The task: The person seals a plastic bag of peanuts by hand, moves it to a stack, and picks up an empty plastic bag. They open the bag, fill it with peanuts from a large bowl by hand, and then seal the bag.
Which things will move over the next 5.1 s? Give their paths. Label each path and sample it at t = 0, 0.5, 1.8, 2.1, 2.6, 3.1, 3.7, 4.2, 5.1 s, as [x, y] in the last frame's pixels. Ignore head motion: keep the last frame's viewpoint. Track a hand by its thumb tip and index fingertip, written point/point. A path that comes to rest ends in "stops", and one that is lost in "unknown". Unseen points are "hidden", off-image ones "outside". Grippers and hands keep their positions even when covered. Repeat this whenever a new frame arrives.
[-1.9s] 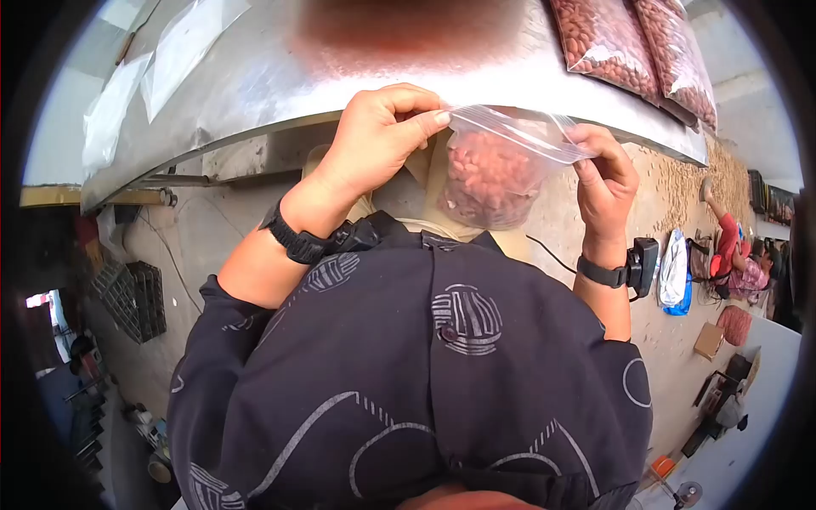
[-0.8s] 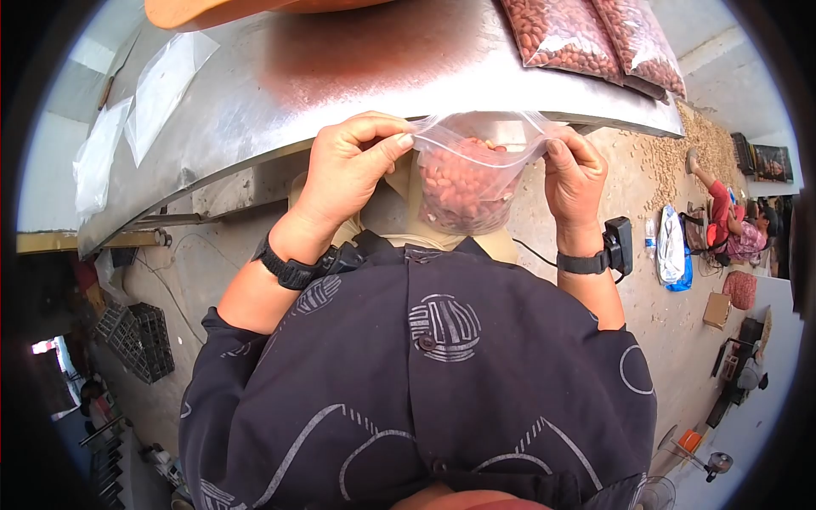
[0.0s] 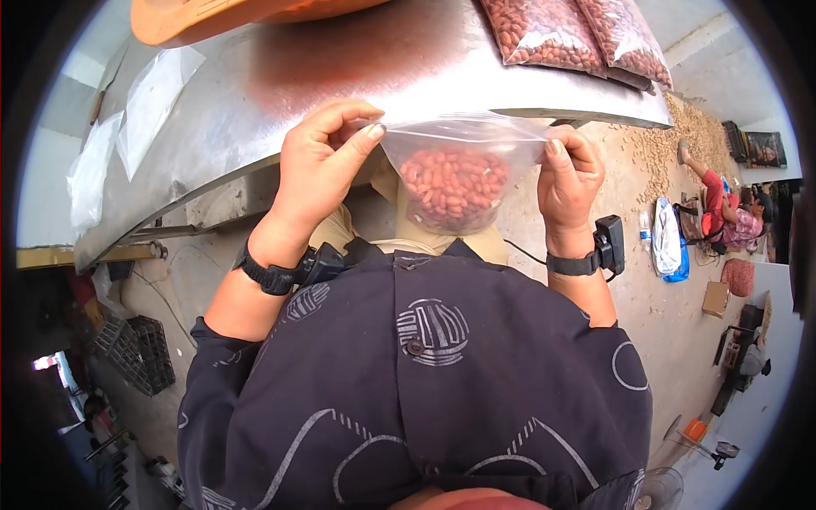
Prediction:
clear zip bag full of peanuts: [456, 172] [468, 214] [466, 190] [472, 197] [465, 186] [459, 183] [456, 181] [447, 177] [437, 202]
left hand: [379, 133]/[378, 113] [527, 151]/[527, 135] [495, 148]/[485, 136] [503, 153]/[494, 140] [459, 152]/[452, 141] [423, 154]/[416, 142] [381, 149]/[369, 142] [399, 149]/[399, 145] [422, 175]/[418, 171]
right hand: [549, 142]/[545, 140] [537, 150]/[536, 149] [535, 157]/[536, 152] [519, 155]/[520, 153] [519, 152]/[520, 156] [526, 153]/[528, 154] [535, 153]/[534, 154] [534, 146]/[528, 149] [461, 173]/[461, 169]

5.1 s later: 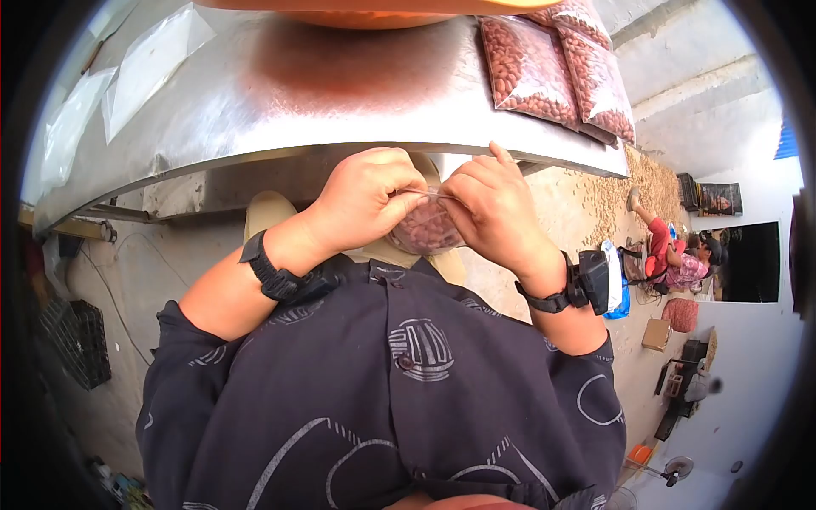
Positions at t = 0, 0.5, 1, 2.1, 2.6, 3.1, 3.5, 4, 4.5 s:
clear zip bag full of peanuts: [427, 222] [437, 219] [439, 213] [439, 241] [441, 220] [439, 211] [439, 196] [466, 208] [589, 116]
left hand: [418, 196]/[416, 192] [414, 193]/[410, 188] [411, 191]/[407, 187] [467, 202]/[464, 193] [419, 192]/[420, 184] [376, 185]/[376, 178] [419, 246]/[430, 182] [448, 223]/[461, 165] [380, 118]/[390, 59]
right hand: [451, 199]/[453, 196] [502, 202]/[504, 198] [525, 197]/[524, 191] [499, 199]/[490, 197] [512, 205]/[499, 196] [524, 201]/[504, 191] [489, 222]/[484, 173] [452, 279]/[479, 192] [623, 125]/[616, 107]

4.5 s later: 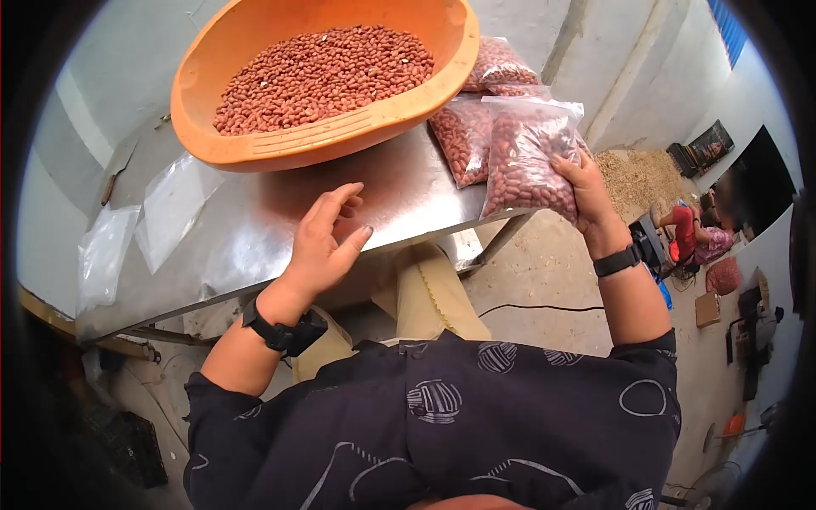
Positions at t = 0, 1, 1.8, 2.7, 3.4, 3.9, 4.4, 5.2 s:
clear zip bag full of peanuts: [530, 159] [498, 118] [484, 125] stops
clear plastic zip bag: [179, 207] [179, 207] [179, 207] [179, 207] [183, 191] [179, 206] [177, 208] [266, 291]
left hand: [367, 232]/[360, 187] [329, 247]/[326, 215] [329, 248]/[325, 218] [177, 224]/[172, 213] [178, 224]/[178, 221] [158, 235]/[157, 228] [148, 227]/[143, 233] [261, 245]/[260, 244]
right hand: [554, 155]/[547, 141] [493, 90]/[501, 70] [490, 83]/[491, 71] [516, 279]/[549, 270] [437, 247]/[429, 217] [390, 179]/[384, 168] [395, 178]/[388, 168] [341, 253]/[329, 232]

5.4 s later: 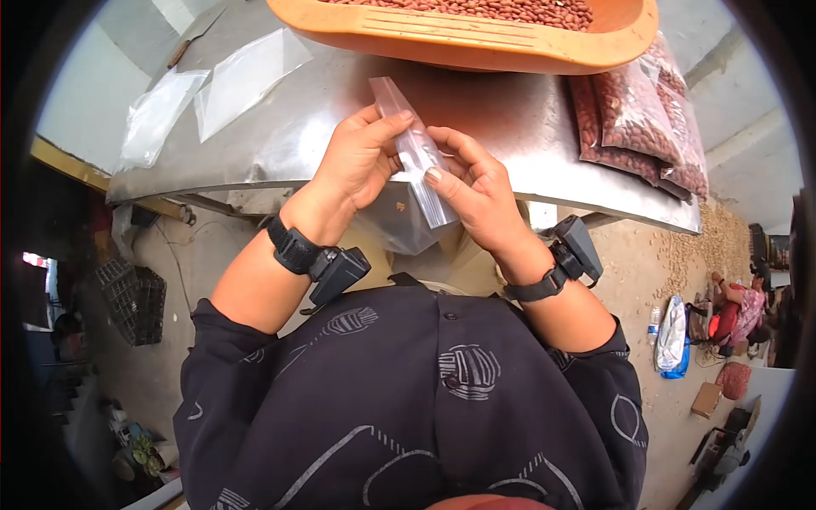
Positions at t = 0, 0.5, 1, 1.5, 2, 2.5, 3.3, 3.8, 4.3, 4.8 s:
clear plastic zip bag: [405, 178] [407, 180] [405, 180] [406, 185] [302, 227] [259, 262] [222, 128] [254, 79] [289, 84] [296, 91]
left hand: [404, 115]/[413, 114] [426, 125]/[429, 134] [435, 131]/[428, 141] [384, 145]/[381, 133] [325, 154]/[323, 134] [283, 162]/[295, 127] [305, 89]/[305, 74] [317, 67]/[319, 65] [326, 91]/[318, 87] [331, 93]/[319, 94]
right hand: [426, 173]/[424, 138] [440, 153]/[454, 115] [437, 142]/[440, 132] [485, 141]/[493, 130] [347, 277]/[313, 289] [357, 217]/[335, 166] [343, 183]/[323, 162] outside outside outside

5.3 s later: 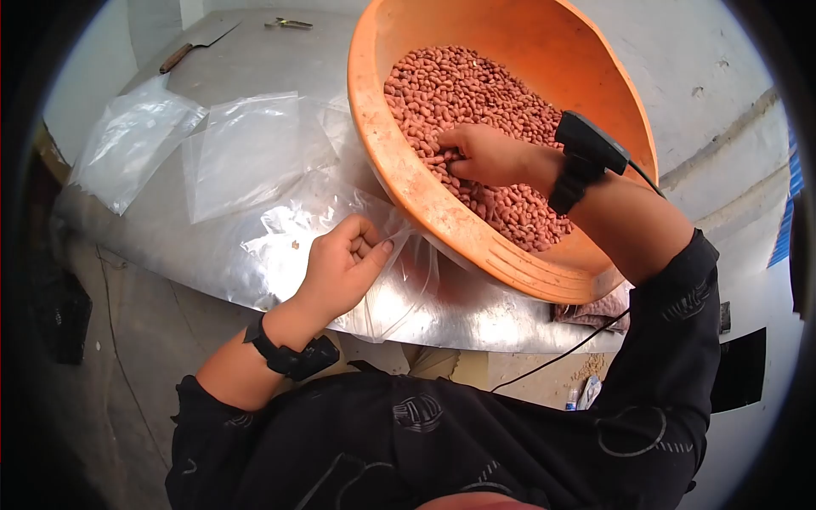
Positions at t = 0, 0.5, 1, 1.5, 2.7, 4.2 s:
clear plastic zip bag: [351, 255] [370, 288] [372, 322] [344, 304] [393, 273] [411, 218]
left hand: [386, 246]/[375, 247] [400, 267]/[392, 257] [415, 289]/[410, 278] [395, 299]/[397, 261] [373, 253]/[373, 249] [392, 180]/[393, 161]
right hand: [453, 165]/[443, 151] [522, 149]/[518, 151] [415, 355]/[403, 349] [405, 273]/[402, 270] [513, 136]/[505, 104] [513, 136]/[510, 137]

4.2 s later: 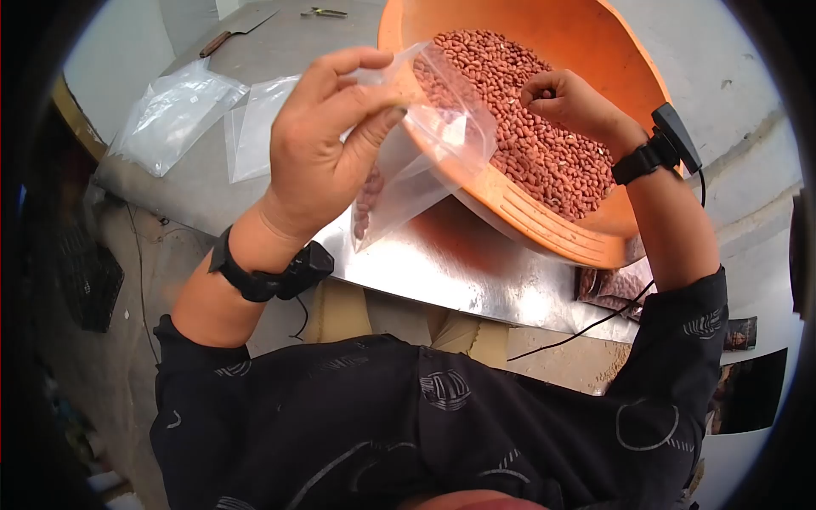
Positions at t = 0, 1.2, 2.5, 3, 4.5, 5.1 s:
clear plastic zip bag: [414, 147] [380, 174] [376, 116] [368, 142] [368, 162] [368, 153]
left hand: [397, 114]/[398, 97] [361, 99]/[360, 86] [323, 102]/[332, 78] [326, 109]/[332, 97] [329, 100]/[331, 88] [333, 108]/[333, 100]
right hand: [530, 103]/[526, 105] [384, 111]/[366, 98] [498, 88]/[513, 76] [482, 107]/[481, 108] [475, 7]/[478, 18] [465, 105]/[468, 93]

